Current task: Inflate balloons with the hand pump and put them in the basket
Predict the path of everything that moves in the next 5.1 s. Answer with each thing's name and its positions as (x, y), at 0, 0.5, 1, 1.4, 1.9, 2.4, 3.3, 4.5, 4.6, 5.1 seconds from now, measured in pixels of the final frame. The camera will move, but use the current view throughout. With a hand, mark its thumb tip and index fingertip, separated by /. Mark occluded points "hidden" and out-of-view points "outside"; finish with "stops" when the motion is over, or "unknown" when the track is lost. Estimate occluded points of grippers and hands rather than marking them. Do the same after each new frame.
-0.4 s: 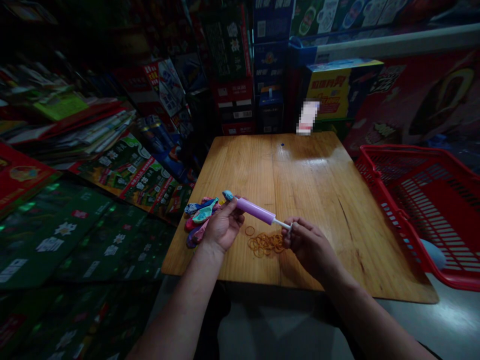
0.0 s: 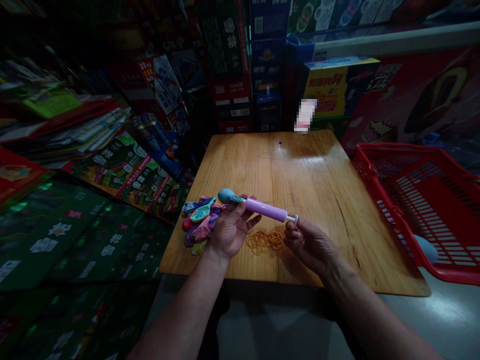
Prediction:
purple hand pump: (265, 209) (254, 199) (262, 205) (271, 209) (275, 204) (275, 206) (256, 199) (269, 210) stops
light blue balloon with pink pattern: (227, 196) (209, 198) (210, 200) (219, 205) (227, 195) (228, 196) (204, 199) (219, 204) stops
left hand: (242, 202)/(242, 195) (236, 199)/(234, 193) (236, 198)/(238, 194) (251, 206)/(252, 197) (250, 196)/(254, 195) (253, 199)/(258, 194) (237, 198)/(238, 193) (245, 203)/(248, 197) (246, 202)/(249, 197) (249, 204)/(251, 199)
right hand: (298, 217)/(295, 218) (308, 207)/(305, 210) (305, 209)/(302, 209) (302, 217)/(299, 212) (307, 214)/(305, 208) (309, 217)/(303, 212) (316, 212)/(315, 207) (300, 218)/(299, 213) stops

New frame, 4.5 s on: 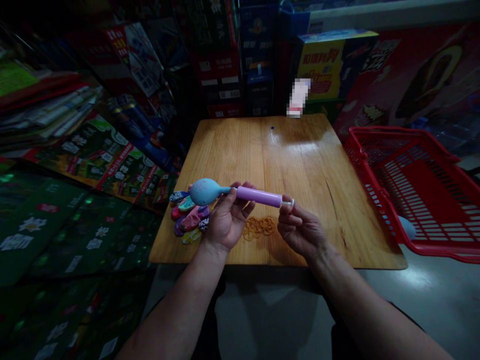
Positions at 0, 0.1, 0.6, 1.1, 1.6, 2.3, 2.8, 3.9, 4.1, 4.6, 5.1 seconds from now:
purple hand pump: (259, 196) (260, 195) (261, 196) (259, 196) (259, 195) (246, 189) (244, 188) (260, 195) (244, 188) (258, 196) (261, 196)
light blue balloon with pink pattern: (205, 191) (203, 192) (203, 193) (199, 194) (202, 191) (188, 191) (184, 191) (198, 190) (185, 190) (200, 191) (197, 194)
left hand: (233, 189)/(236, 184) (234, 189)/(238, 184) (237, 190)/(240, 185) (233, 190)/(236, 183) (234, 188)/(237, 183) (224, 184)/(227, 180) (222, 183)/(225, 179) (234, 188)/(239, 183) (219, 182)/(225, 178) (233, 187)/(235, 182) (238, 192)/(240, 186)
right hand: (290, 203)/(289, 198) (291, 201)/(291, 196) (292, 202)/(292, 198) (292, 201)/(291, 196) (292, 199)/(291, 195) (304, 196)/(305, 191) (302, 197)/(303, 191) (288, 202)/(290, 198) (297, 197)/(299, 192) (291, 202)/(289, 198) (292, 202)/(290, 198)

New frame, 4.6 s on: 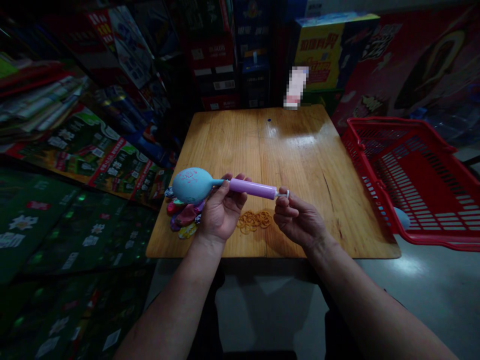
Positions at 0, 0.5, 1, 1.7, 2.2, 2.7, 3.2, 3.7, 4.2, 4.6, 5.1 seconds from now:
purple hand pump: (253, 189) (255, 190) (255, 190) (253, 189) (255, 190) (248, 188) (238, 180) (254, 190) (241, 184) (252, 189) (254, 190)
light blue balloon with pink pattern: (193, 185) (189, 188) (188, 187) (191, 187) (190, 185) (185, 182) (171, 183) (192, 183) (178, 183) (189, 183) (186, 184)
left hand: (227, 181)/(229, 176) (233, 186)/(234, 179) (229, 184)/(231, 177) (227, 182)/(230, 177) (231, 184)/(234, 177) (222, 181)/(225, 175) (215, 177)/(220, 172) (229, 183)/(234, 178) (216, 178)/(221, 174) (225, 182)/(231, 177) (227, 184)/(233, 178)
right hand: (286, 195)/(284, 191) (287, 195)/(286, 191) (291, 194)/(289, 191) (285, 195)/(283, 191) (286, 197)/(285, 193) (290, 194)/(292, 190) (296, 190)/(298, 185) (286, 195)/(285, 191) (293, 191)/(295, 187) (284, 197)/(283, 192) (283, 197)/(283, 193)

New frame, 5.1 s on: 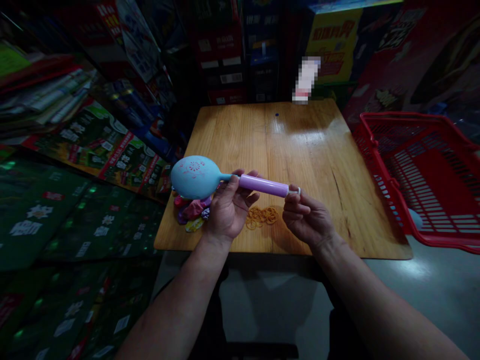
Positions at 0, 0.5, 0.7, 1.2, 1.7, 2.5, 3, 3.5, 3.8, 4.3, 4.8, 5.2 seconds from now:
purple hand pump: (263, 185) (257, 182) (261, 185) (263, 185) (254, 181) (260, 184) (262, 186) (251, 179) (260, 186) (257, 183) (263, 184) (259, 183)
left hand: (236, 177)/(242, 172) (229, 174)/(235, 168) (235, 176)/(242, 171) (236, 176)/(242, 172) (227, 173)/(233, 168) (233, 176)/(239, 171) (235, 177)/(241, 172) (224, 171)/(230, 168) (232, 177)/(238, 171) (229, 173)/(233, 169) (238, 178)/(242, 172) (232, 176)/(235, 169)
right hand: (292, 193)/(293, 188) (298, 190)/(299, 185) (293, 194)/(293, 188) (296, 192)/(297, 187) (297, 190)/(299, 187) (295, 192)/(295, 189) (295, 194)/(293, 189) (302, 190)/(302, 184) (301, 197)/(298, 191) (302, 191)/(299, 185) (297, 192)/(295, 187) (303, 190)/(301, 186)

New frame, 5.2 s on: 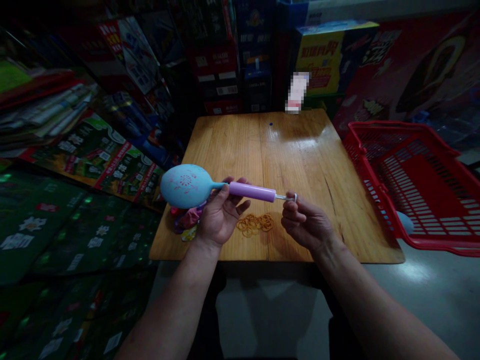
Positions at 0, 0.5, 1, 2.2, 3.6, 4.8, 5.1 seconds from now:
purple hand pump: (252, 192) (256, 192) (255, 189) (242, 186) (236, 186) (242, 188) (252, 196)
light blue balloon with pink pattern: (186, 186) (190, 185) (189, 183) (180, 178) (167, 183) (177, 180) (192, 184)
left hand: (226, 185)/(229, 178) (231, 186)/(235, 179) (229, 183)/(231, 177) (219, 181)/(224, 176) (213, 181)/(218, 176) (216, 181)/(222, 178) (228, 187)/(233, 183)
right hand: (294, 198)/(293, 193) (287, 199)/(284, 195) (298, 195)/(293, 191) (299, 195)/(295, 190) (294, 194)/(294, 191) (293, 195)/(292, 192) (285, 203)/(282, 199)

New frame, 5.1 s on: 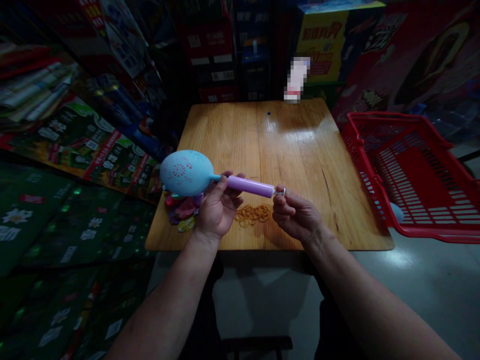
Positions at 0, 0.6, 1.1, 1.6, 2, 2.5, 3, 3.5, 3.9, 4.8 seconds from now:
purple hand pump: (250, 186) (250, 186) (250, 187) (244, 183) (248, 186) (249, 186) (246, 185) (232, 177) (245, 184) (246, 187)
light blue balloon with pink pattern: (187, 173) (183, 175) (185, 172) (176, 173) (179, 173) (182, 173) (178, 176) (157, 171) (174, 172) (181, 171)
left hand: (225, 177)/(230, 173) (226, 178)/(232, 174) (222, 176)/(228, 172) (217, 175)/(222, 171) (225, 178)/(231, 173) (223, 177)/(228, 173) (219, 176)/(225, 172) (210, 172)/(215, 169) (217, 174)/(223, 172) (221, 178)/(226, 174)
right hand: (282, 193)/(279, 189) (283, 193)/(278, 189) (284, 192)/(280, 188) (287, 189)/(283, 185) (281, 192)/(277, 189) (284, 191)/(282, 187) (285, 190)/(282, 187) (291, 185)/(289, 182) (283, 191)/(280, 187) (279, 194)/(275, 190)

